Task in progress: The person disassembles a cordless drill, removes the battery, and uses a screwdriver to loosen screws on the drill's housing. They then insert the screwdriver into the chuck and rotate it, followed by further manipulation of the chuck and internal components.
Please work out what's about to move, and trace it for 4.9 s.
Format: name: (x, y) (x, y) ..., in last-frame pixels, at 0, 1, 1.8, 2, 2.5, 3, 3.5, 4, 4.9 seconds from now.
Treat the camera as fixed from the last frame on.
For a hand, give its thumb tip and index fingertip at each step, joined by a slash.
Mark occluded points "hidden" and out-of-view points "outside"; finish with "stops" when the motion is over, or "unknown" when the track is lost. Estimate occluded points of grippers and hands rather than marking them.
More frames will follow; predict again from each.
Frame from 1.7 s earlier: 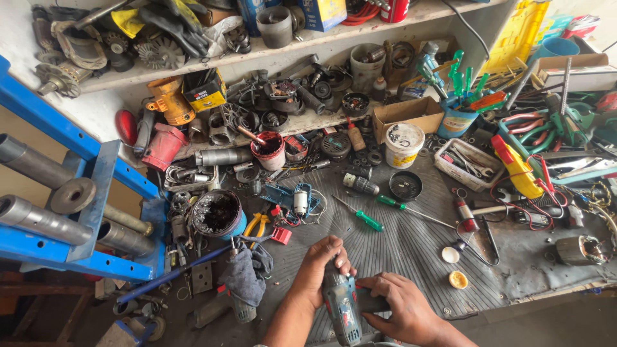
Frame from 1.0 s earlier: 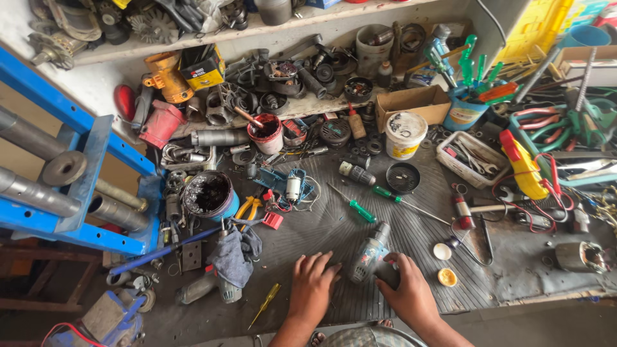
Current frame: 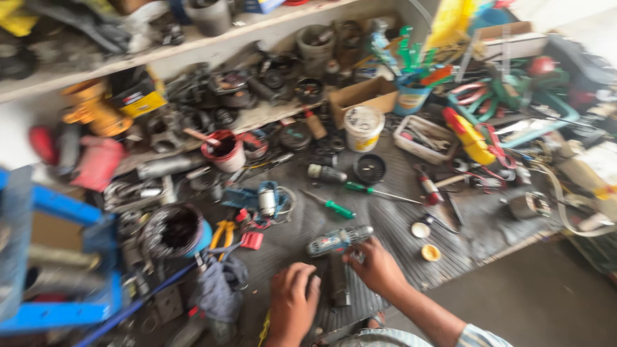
blue-grey cordless drill: (337, 247) (334, 241) (364, 227) stops
long green-handled screwdriver: (376, 192) (352, 201) (478, 262) (505, 280) (487, 208) (561, 228) outside outside outside
dark grey drill battery pack: (340, 296) hidden hidden hidden hidden hidden hidden (582, 212) (582, 212)
left hand: (317, 278)/(311, 265) (355, 261)/(343, 234) (519, 265)/(525, 259) (556, 269)/(558, 262) (535, 205)/(525, 197) (567, 242)/(566, 239) outside outside outside
right hand: (346, 260)/(348, 251) (356, 214)/(359, 194) outside outside (605, 198)/(602, 188) outside outside outside outside

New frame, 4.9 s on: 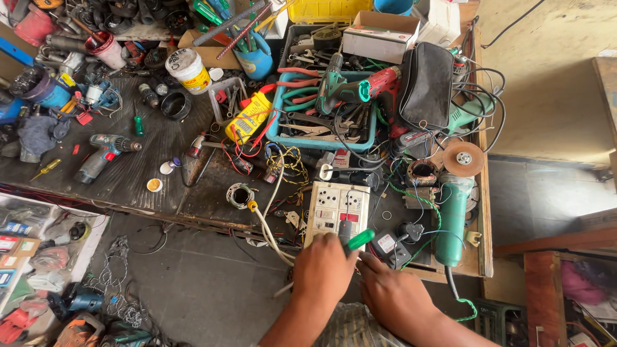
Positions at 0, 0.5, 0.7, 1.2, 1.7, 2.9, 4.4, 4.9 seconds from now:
long green-handled screwdriver: (342, 251) (332, 230) (327, 231) (328, 239) (340, 240) (346, 302) (321, 242) hidden
grey and black battery pack: (345, 231) (332, 219) (327, 221) (328, 228) (343, 232) (348, 239) (348, 239) hidden
thin charger lead wires: (361, 256) (352, 255) (352, 255) (351, 256) (372, 274) (369, 275) hidden hidden
left hand: (355, 252)/(334, 249) (341, 233)/(322, 235) (335, 234)/(317, 236) (336, 243)/(318, 240) (348, 245)/(330, 238) (367, 304)/(360, 289) (334, 227)/(337, 220) unknown
right hand: (364, 290)/(365, 271) (350, 277)/(357, 264) (355, 270)/(358, 266) (358, 275)/(360, 255) (380, 279)/(391, 277) (376, 295)/(374, 284) outside outside

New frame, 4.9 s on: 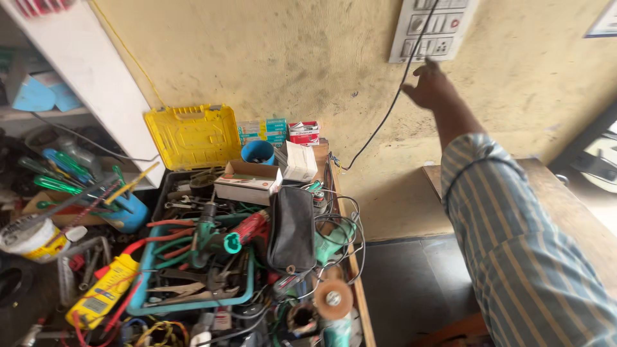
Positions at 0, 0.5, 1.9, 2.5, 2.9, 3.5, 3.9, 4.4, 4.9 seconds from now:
right hand: (375, 77)/(400, 55) (379, 53)/(374, 41) outside outside outside outside outside outside outside

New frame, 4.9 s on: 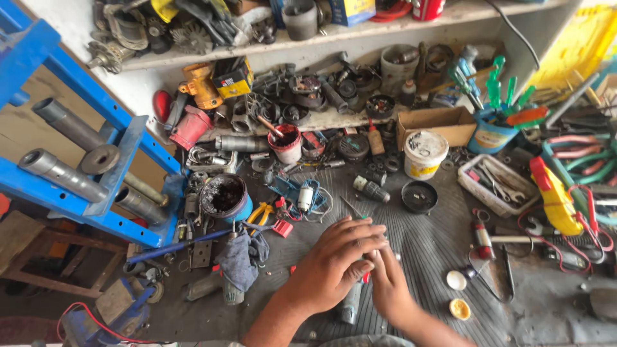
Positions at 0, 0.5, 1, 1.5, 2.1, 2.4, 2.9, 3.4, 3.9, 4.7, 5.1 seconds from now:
blue-grey cordless drill: (353, 289) (352, 292) (353, 288) (369, 272) (362, 280) (361, 282) (359, 283) (344, 259) (344, 259) (352, 294) (349, 309)
left hand: (376, 267)/(383, 242) (374, 265)/(391, 244) (363, 274)/(385, 262) (369, 277)/(384, 246) (369, 272)/(377, 239) (371, 263)/(376, 241) (367, 269)/(384, 244) (367, 272)/(371, 269) (366, 273)/(367, 270) (357, 268)/(387, 251) (373, 264)/(366, 250)
right hand: (376, 259)/(361, 252) (359, 262)/(358, 246) (361, 278)/(365, 259) (360, 280)/(361, 271) (361, 275)/(365, 268) (361, 277)/(356, 265) (366, 275)/(361, 266) (371, 255)/(366, 250) (371, 249)/(376, 263) (358, 266)/(356, 248) (363, 270)/(370, 259)

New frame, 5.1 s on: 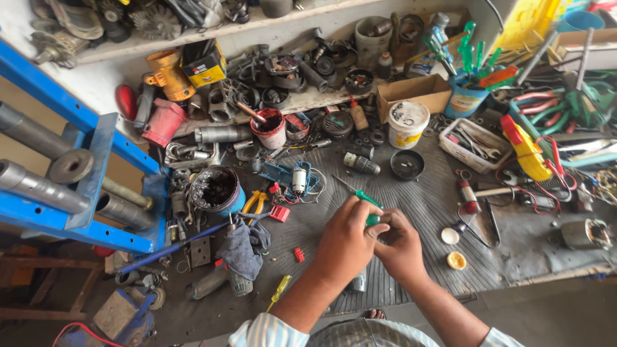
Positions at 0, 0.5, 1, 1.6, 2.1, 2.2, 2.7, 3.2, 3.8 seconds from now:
blue-grey cordless drill: (360, 275) (360, 261) (364, 251) (368, 255) (366, 250) (367, 264) (366, 264) (371, 243) (365, 232)
long green-handled screwdriver: (371, 221) (362, 232) (378, 214) (380, 222) (372, 221) (370, 217) (366, 219) (378, 223) (360, 227)
left hand: (384, 226)/(376, 214) (368, 241)/(388, 216) (374, 226)/(381, 198) (385, 229)/(388, 199) (380, 231)/(385, 201) (383, 230)/(386, 201) (386, 232)/(388, 202) (391, 235)/(388, 202) (376, 240)/(372, 234)
right hand: (367, 236)/(373, 225) (371, 243)/(371, 230) (369, 236)/(366, 224) (373, 243)/(368, 233) (370, 244)/(364, 230) (366, 244)/(365, 230) (367, 242)/(362, 229) (369, 245)/(367, 240) (367, 257)/(363, 246)

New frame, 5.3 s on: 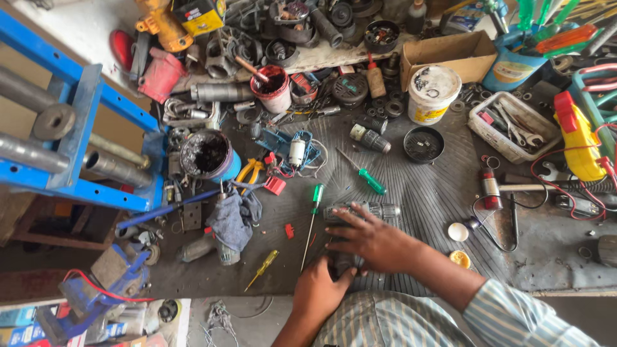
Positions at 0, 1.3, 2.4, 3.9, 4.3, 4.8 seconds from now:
blue-grey cordless drill: (357, 218) (385, 235) (389, 231) (388, 231) (389, 230) (389, 236)
long green-handled screwdriver: (313, 216) (313, 216) (361, 272) (362, 278) (361, 279) (356, 284)
dark grey drill battery pack: (339, 270) (282, 220) (279, 216) stops
left hand: (354, 272)/(332, 265) (311, 234)/(302, 218) (370, 262)/(373, 247) (370, 264)/(377, 247) (371, 263)/(376, 245) (371, 263)/(375, 252)
right hand: (359, 273)/(332, 244) (370, 240)/(366, 217) (372, 228)/(379, 210) (371, 226)/(378, 212) (382, 229)/(382, 205) (403, 202)/(391, 203)

